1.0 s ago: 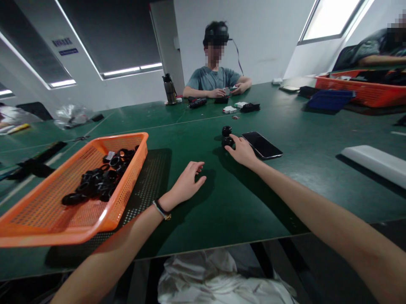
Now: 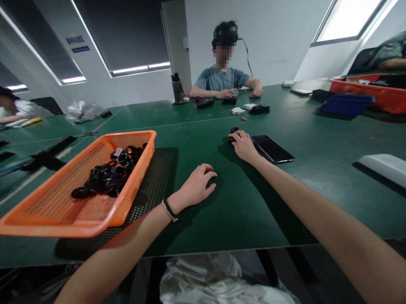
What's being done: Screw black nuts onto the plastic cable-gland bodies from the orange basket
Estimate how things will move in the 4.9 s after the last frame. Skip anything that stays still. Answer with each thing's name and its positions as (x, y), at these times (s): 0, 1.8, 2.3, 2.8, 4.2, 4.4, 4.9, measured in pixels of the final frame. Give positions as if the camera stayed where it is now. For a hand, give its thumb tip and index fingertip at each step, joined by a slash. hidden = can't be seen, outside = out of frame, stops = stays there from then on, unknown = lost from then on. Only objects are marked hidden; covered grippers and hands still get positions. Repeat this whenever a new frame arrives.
black cable gland with nut: (233, 138) (243, 134) stops
black cable-gland body: hidden hidden hidden hidden (112, 135) (141, 132) (207, 168)
left hand: (214, 185)/(216, 176) (131, 147)/(129, 152) unknown
right hand: (232, 142)/(226, 137) (221, 152)/(215, 150) stops

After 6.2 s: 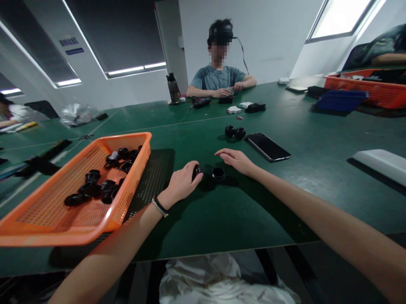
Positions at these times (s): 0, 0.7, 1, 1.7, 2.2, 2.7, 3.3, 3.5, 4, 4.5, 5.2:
black plastic nut: (218, 174) (215, 167) (213, 168) (213, 168) (212, 169) stops
right hand: (218, 156)/(213, 158) (217, 172)/(214, 163) (216, 176)/(212, 165) (214, 176)/(210, 166) (213, 176)/(209, 167) (211, 175)/(208, 168) (213, 174)/(205, 163) (213, 174)/(207, 165) stops

